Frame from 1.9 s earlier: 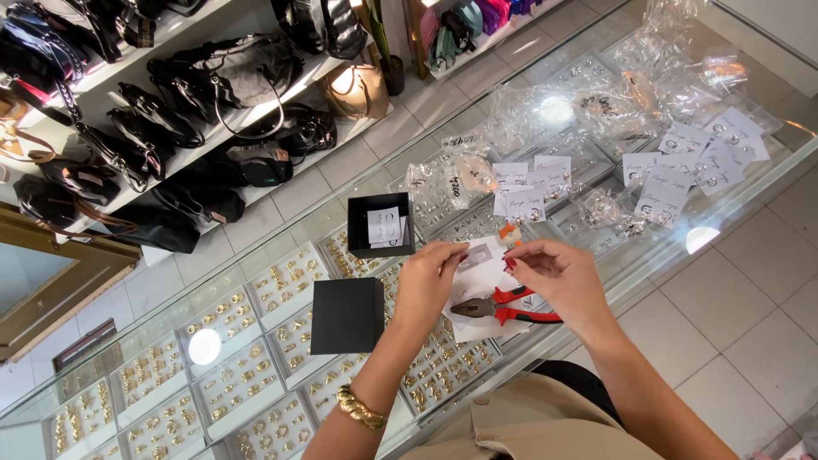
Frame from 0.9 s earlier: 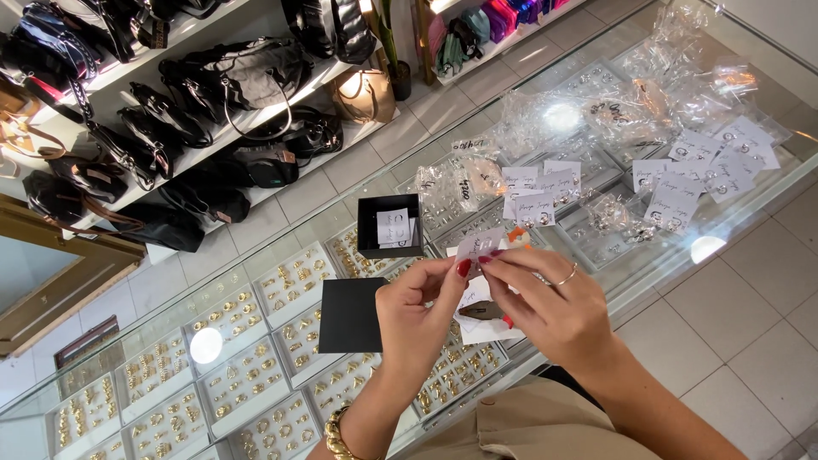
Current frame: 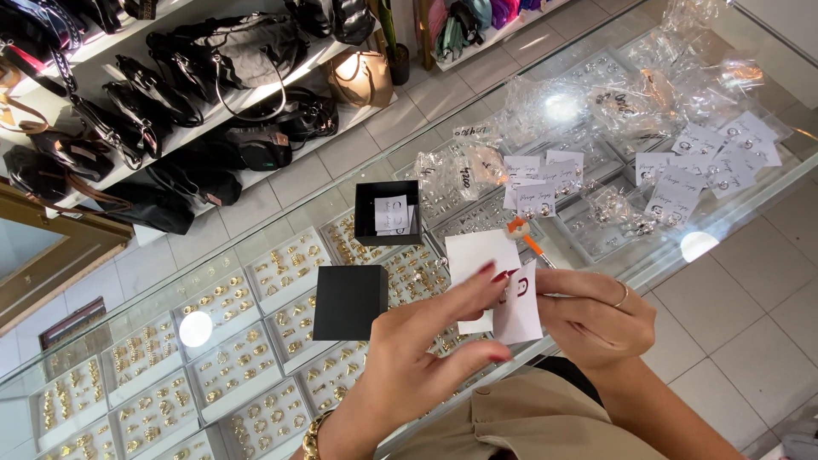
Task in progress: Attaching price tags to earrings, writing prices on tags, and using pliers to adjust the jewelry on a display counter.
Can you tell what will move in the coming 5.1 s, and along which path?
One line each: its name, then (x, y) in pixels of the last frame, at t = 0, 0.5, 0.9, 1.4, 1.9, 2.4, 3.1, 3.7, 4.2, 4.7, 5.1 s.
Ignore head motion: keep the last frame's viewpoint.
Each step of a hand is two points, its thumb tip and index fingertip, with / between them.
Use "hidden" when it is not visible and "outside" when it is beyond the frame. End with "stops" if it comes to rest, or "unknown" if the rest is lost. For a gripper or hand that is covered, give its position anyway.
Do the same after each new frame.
white earring display card: (518, 304) (522, 385) (536, 393) (525, 363) (419, 228) (411, 222) (450, 255) (472, 263) (502, 295) (497, 317) (498, 334)
silver hoop earring: (504, 293) (510, 363) (513, 375) (507, 351) (455, 290) (413, 240) (443, 277) hidden hidden hidden hidden
silver hoop earring: hidden hidden hidden hidden hidden (442, 260) (458, 281) (478, 268) (494, 288) (495, 302) (497, 312)
left hand: (512, 356)/(497, 279) (506, 348)/(506, 339) (510, 359)/(509, 347) (499, 333)/(503, 324) (406, 238)/(407, 225) (400, 232)/(403, 218) (439, 259)/(442, 243) (460, 278)/(471, 266) (486, 322)/(502, 308) (480, 360)/(471, 258) (489, 317)/(444, 232)
right hand: (539, 285)/(537, 303) (564, 356)/(535, 363) (549, 366)/(548, 367) (522, 347)/(536, 347) (459, 254)/(452, 244) (444, 261)/(440, 257) (476, 268)/(475, 256) (492, 265)/(494, 265) (517, 292)/(526, 298) (529, 307)/(528, 304) (524, 311)/(521, 311)

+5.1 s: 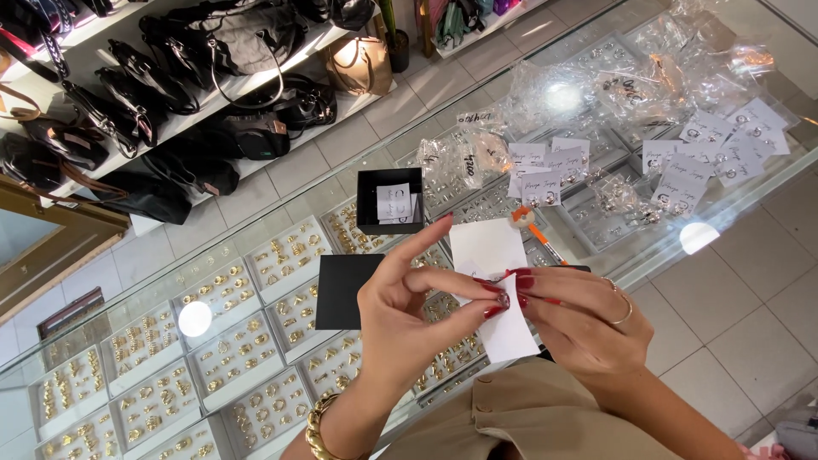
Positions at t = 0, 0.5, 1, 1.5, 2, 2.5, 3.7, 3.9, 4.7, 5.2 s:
white earring display card: (506, 322) (510, 344) (516, 342) (507, 314) (485, 245) (590, 182) (583, 208) stops
red-handled pliers: (510, 286) (510, 286) (510, 286) (510, 286) (510, 286) (510, 286) (510, 286) (510, 286) (563, 254) (533, 280)
silver hoop earring: hidden hidden hidden hidden (470, 264) (577, 187) hidden hidden hidden hidden
silver hoop earring: (502, 300) (504, 329) (500, 328) (498, 288) (496, 259) (593, 194) hidden hidden hidden hidden
small silver earring: hidden hidden hidden hidden hidden (417, 260) (479, 263) (454, 252) (430, 265) (438, 275)
left hand: (495, 305)/(449, 218) (494, 315)/(492, 299) (493, 314)/(490, 304) (482, 302)/(487, 274) (467, 247)/(464, 242) (413, 269)/(417, 257) (487, 275)/(489, 256) (464, 268)/(454, 249) (436, 280)/(424, 262) (442, 288)/(435, 272)
right hand: (530, 299)/(527, 299) (535, 328)/(521, 322) (530, 325)/(527, 326) (512, 306)/(518, 297) (519, 251)/(522, 216) (606, 189)/(613, 174) (490, 269)/(476, 259) (532, 296)/(535, 257) (578, 286)/(577, 267) (548, 303)/(570, 291)

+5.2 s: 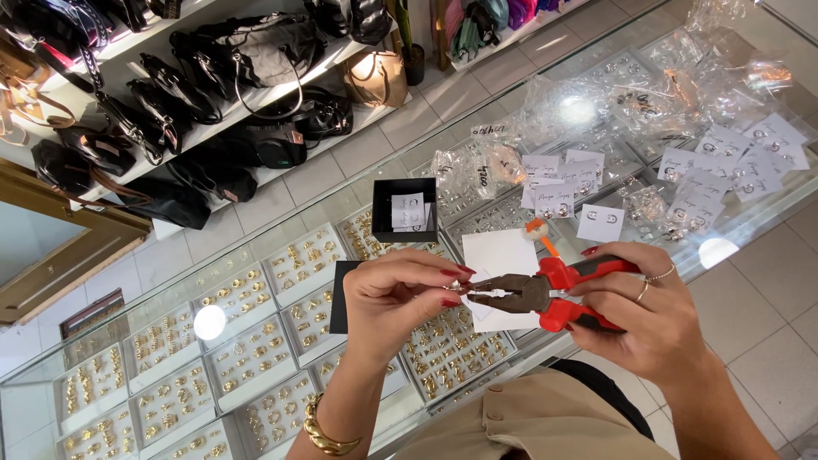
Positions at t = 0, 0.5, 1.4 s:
red-handled pliers: (552, 294) (557, 299) (548, 259)
left hand: (460, 299)/(453, 284) (466, 294)/(460, 288) (447, 256)/(447, 256)
right hand: (564, 317)/(585, 306) (572, 323)/(614, 312) (561, 288)/(565, 271)

